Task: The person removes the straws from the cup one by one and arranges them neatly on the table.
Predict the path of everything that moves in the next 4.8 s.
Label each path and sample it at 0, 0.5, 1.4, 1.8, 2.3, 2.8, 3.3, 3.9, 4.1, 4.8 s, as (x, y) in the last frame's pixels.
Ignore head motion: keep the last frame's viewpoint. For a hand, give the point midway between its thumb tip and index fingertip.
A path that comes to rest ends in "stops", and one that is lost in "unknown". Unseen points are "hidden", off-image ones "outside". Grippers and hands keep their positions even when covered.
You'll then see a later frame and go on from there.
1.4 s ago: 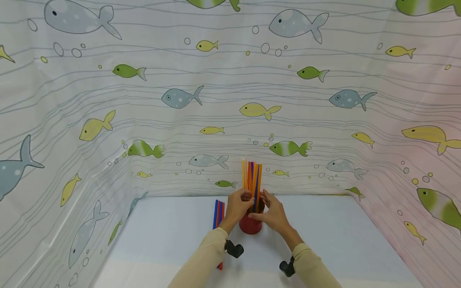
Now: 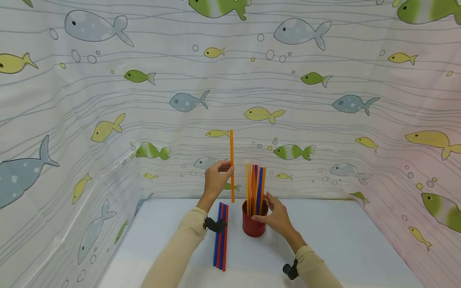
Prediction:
orange straw: (232, 166) (219, 191) (212, 221) (212, 226) stops
left hand: (229, 166) (215, 187) (209, 217) (209, 223) (209, 222) (217, 209) (237, 197) (252, 195) (254, 197) (256, 200)

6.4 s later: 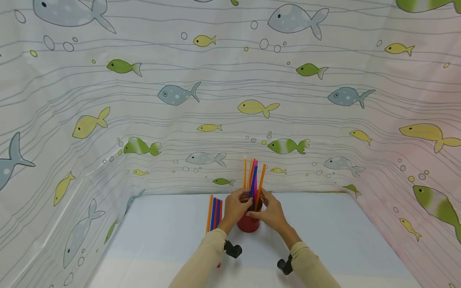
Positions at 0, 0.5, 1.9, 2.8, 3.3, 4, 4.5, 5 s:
blue straw: (252, 190) (252, 192) (253, 192) (218, 165) (207, 191) (202, 214) (203, 221) (204, 224)
left hand: (248, 196) (248, 197) (248, 198) (215, 165) (203, 188) (198, 209) (199, 215) (200, 219)

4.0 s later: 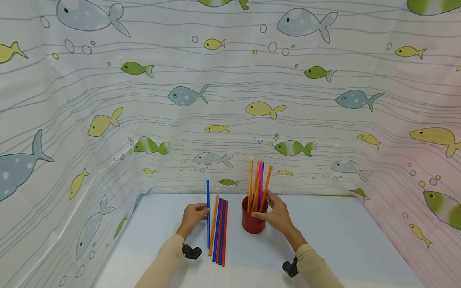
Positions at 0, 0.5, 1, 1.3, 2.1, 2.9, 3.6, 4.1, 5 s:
blue straw: (208, 214) (209, 220) (210, 223) stops
left hand: (204, 208) (205, 215) (207, 218) (206, 219) (216, 203) (251, 192) (257, 192) stops

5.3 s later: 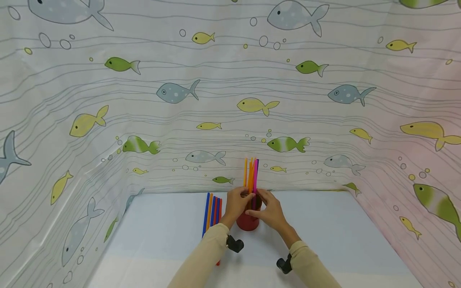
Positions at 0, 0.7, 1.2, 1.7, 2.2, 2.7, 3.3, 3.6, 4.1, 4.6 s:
orange straw: (251, 189) (251, 188) (251, 189) (250, 188) (251, 189) (224, 157) (201, 200) (198, 209) (198, 217) (199, 220)
left hand: (249, 193) (249, 194) (249, 194) (249, 194) (249, 191) (223, 153) (199, 192) (196, 202) (195, 211) (197, 213)

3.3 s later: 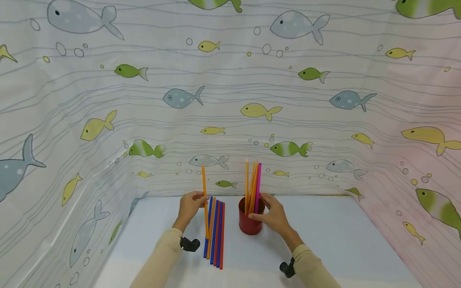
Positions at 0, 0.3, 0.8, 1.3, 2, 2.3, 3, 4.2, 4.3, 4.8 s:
orange straw: (205, 202) (203, 211) (203, 218) (203, 220) (209, 221) stops
left hand: (202, 195) (200, 205) (199, 214) (200, 217) (200, 213) (212, 201) (245, 192) (253, 197) stops

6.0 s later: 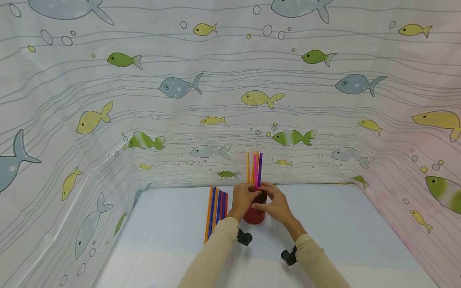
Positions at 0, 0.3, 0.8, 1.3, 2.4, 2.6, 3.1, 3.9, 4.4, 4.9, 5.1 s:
pink straw: (257, 181) (257, 181) (256, 181) (249, 172) (207, 190) (203, 198) (201, 210) (202, 217) stops
left hand: (256, 190) (255, 190) (255, 186) (248, 174) (204, 185) (200, 194) (198, 207) (200, 211) (200, 210) (210, 200) (217, 196)

